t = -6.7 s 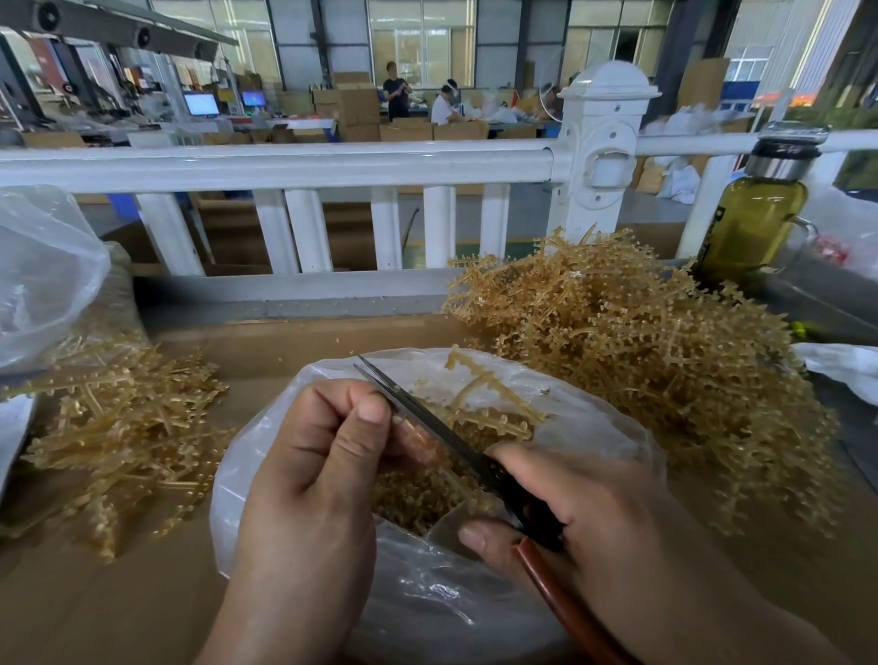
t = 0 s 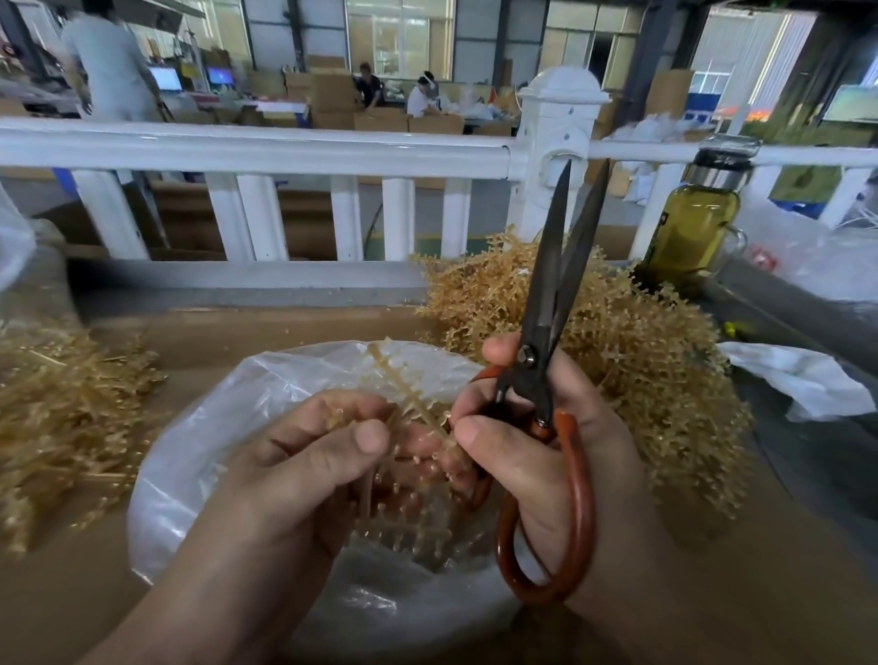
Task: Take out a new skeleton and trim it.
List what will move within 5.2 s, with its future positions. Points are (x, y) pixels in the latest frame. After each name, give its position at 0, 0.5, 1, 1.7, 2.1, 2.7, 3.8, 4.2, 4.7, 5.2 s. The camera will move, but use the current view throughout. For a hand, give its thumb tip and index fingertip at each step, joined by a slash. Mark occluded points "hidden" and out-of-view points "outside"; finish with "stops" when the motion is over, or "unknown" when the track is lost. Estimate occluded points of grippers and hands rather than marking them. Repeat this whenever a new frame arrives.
scissors with red-brown handles: (532, 381) (491, 405) (481, 444) (460, 473) (464, 477) stops
amber branched plastic skeleton: (416, 459) (385, 487) (286, 423) (290, 429) (300, 431) (297, 431) (289, 428) stops
left hand: (415, 464)/(409, 420) (438, 488)/(427, 455) (322, 402)/(337, 399) (324, 413)/(336, 418) (327, 428)/(342, 431) (328, 424)/(342, 435) (321, 423)/(337, 440) (324, 424)/(334, 433) (315, 422)/(326, 435) (311, 412)/(329, 440)
right hand: (458, 436)/(475, 360) (422, 455)/(436, 379) (433, 503)/(427, 407) (413, 546)/(430, 454) (417, 546)/(436, 466) (415, 538)/(449, 492) (415, 526)/(457, 496) (419, 526)/(462, 502) (426, 528)/(470, 503) (426, 525)/(469, 505)

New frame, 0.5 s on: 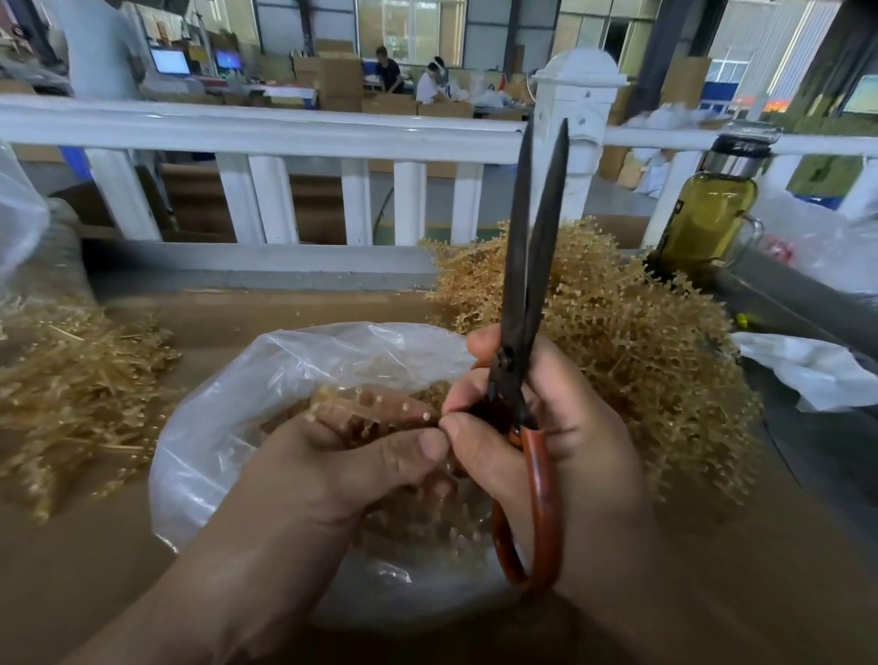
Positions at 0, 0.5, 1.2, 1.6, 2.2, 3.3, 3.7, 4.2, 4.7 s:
scissors with red-brown handles: (510, 381) (500, 420) (476, 450) (480, 453) stops
amber branched plastic skeleton: (405, 459) (307, 395) (310, 402) (320, 404) (317, 404) (311, 401) stops
left hand: (457, 461)/(444, 432) (345, 373)/(356, 374) (345, 386)/(355, 394) (348, 401)/(361, 406) (349, 397)/(360, 410) (343, 395)/(356, 414) (345, 396)/(352, 408) (336, 395)/(345, 409) (332, 384)/(348, 414)
right hand: (440, 429)/(457, 354) (453, 474)/(445, 384) (432, 517)/(446, 432) (436, 517)/(452, 443) (433, 510)/(464, 468) (433, 498)/(472, 473) (436, 499)/(478, 479) (443, 501)/(485, 479) (444, 498)/(485, 482)

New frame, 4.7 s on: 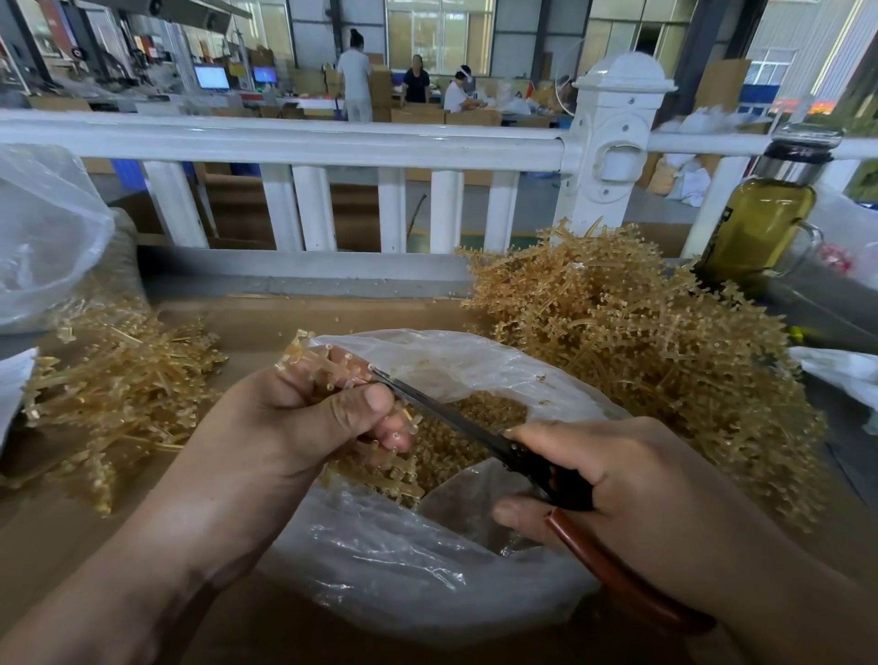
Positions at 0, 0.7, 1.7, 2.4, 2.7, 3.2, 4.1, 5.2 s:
scissors with red-brown handles: (535, 468) (536, 467) (531, 474) (520, 464) (532, 449) (523, 414) (563, 383) (523, 437)
amber branched plastic skeleton: (362, 409) (363, 409) (357, 416) (341, 419) (368, 432) (367, 444) (450, 437) (378, 416)
left hand: (386, 392)/(397, 422) (391, 392)/(393, 420) (395, 413)/(391, 432) (390, 419)/(344, 434) (367, 425)/(369, 397) (379, 407)/(373, 435) (451, 432)/(417, 419) (363, 355)/(364, 358)
right hand: (495, 510)/(533, 496) (494, 510)/(532, 493) (489, 516)/(524, 495) (482, 518)/(509, 476) (488, 491)/(499, 451) (452, 475)/(457, 417) (512, 446)/(507, 353) (490, 512)/(469, 413)

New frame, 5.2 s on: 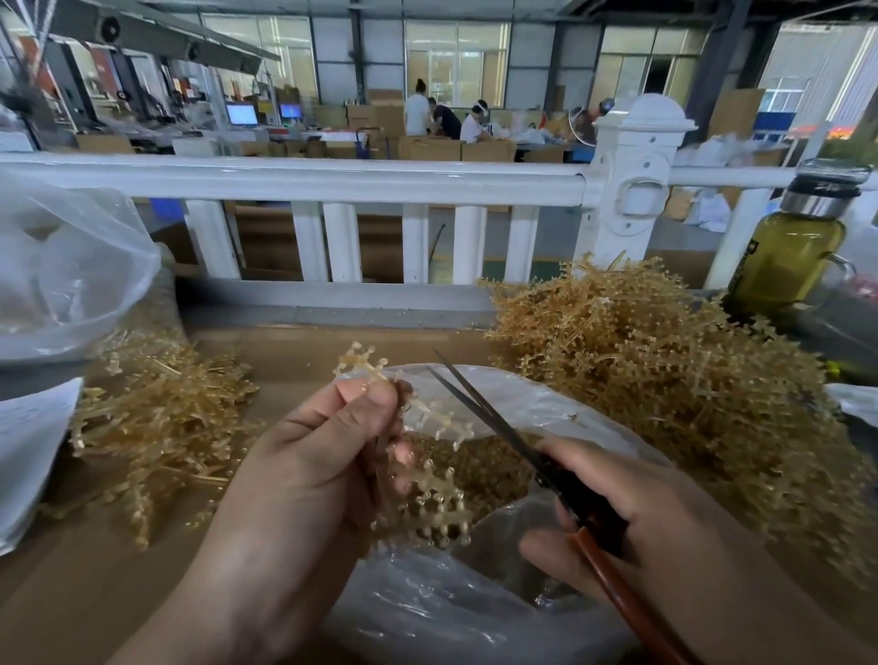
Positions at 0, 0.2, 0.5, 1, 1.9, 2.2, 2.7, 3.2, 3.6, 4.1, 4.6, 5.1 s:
scissors with red-brown handles: (564, 487) (565, 492) (563, 503) (546, 505) (548, 500) (552, 502) (555, 505) (550, 506) (542, 508) (533, 510) stops
amber branched plastic skeleton: (416, 459) (442, 474) (459, 488) (460, 491) (472, 495) (473, 496) (477, 492) (474, 490) (453, 482) (448, 485) stops
left hand: (403, 399)/(400, 399) (417, 407)/(412, 439) (436, 429)/(442, 454) (433, 431)/(438, 460) (443, 436)/(449, 466) (445, 437)/(451, 466) (442, 431)/(449, 469) (440, 431)/(448, 463) (413, 409)/(428, 432) (407, 409)/(431, 423) (412, 410)/(432, 435) (411, 417)/(437, 436)
right hand: (535, 567)/(506, 458) (542, 581)/(509, 476) (531, 587)/(514, 467) (509, 551)/(508, 471) (522, 527)/(512, 468) (527, 535)/(513, 495) (527, 534)/(526, 515) (525, 527)/(526, 527) (515, 529)/(517, 527) (508, 529)/(507, 528) (508, 540)/(499, 518) (513, 534)/(502, 526)

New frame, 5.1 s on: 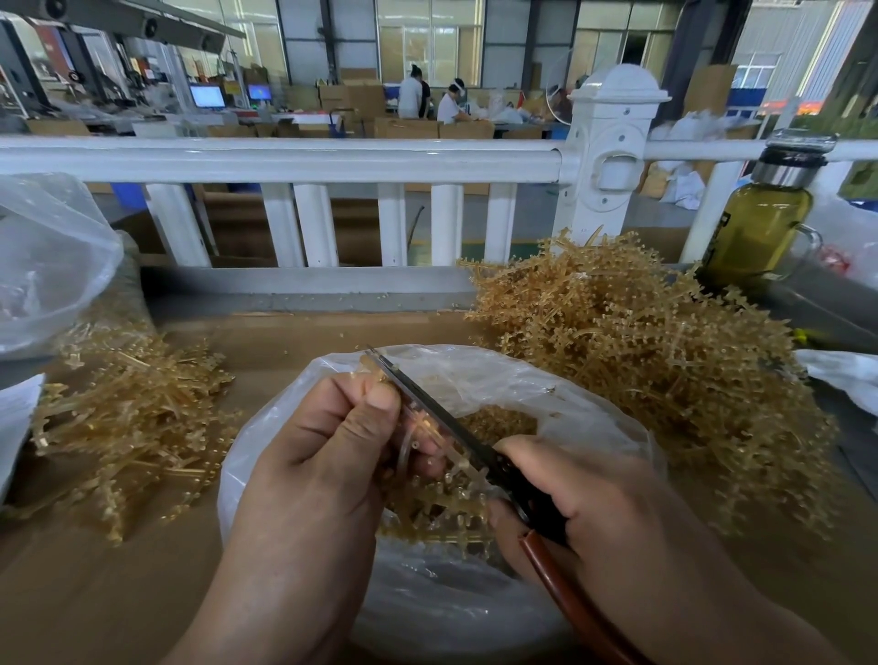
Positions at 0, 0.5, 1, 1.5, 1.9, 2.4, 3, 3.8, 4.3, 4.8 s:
scissors with red-brown handles: (513, 481) (512, 479) (511, 480) (508, 484) (508, 482) (515, 483) (522, 480) (527, 479) (525, 463) (541, 467)
amber branched plastic skeleton: (432, 463) (432, 461) (430, 463) (416, 463) (415, 463) (420, 464) (424, 467) (418, 475) (396, 486) hidden
left hand: (388, 392)/(417, 411) (392, 390)/(413, 418) (392, 392)/(413, 419) (376, 382)/(391, 406) (372, 382)/(389, 403) (375, 390)/(389, 403) (381, 388)/(395, 412) (392, 395)/(403, 425) (352, 386)/(366, 427) (318, 371)/(297, 347)
right hand: (495, 503)/(485, 497) (492, 503)/(474, 482) (495, 497)/(484, 496) (486, 509)/(477, 491) (488, 516)/(472, 478) (497, 503)/(491, 496) (498, 515)/(500, 493) (510, 502)/(516, 510) (485, 526)/(496, 428) (518, 485)/(510, 395)

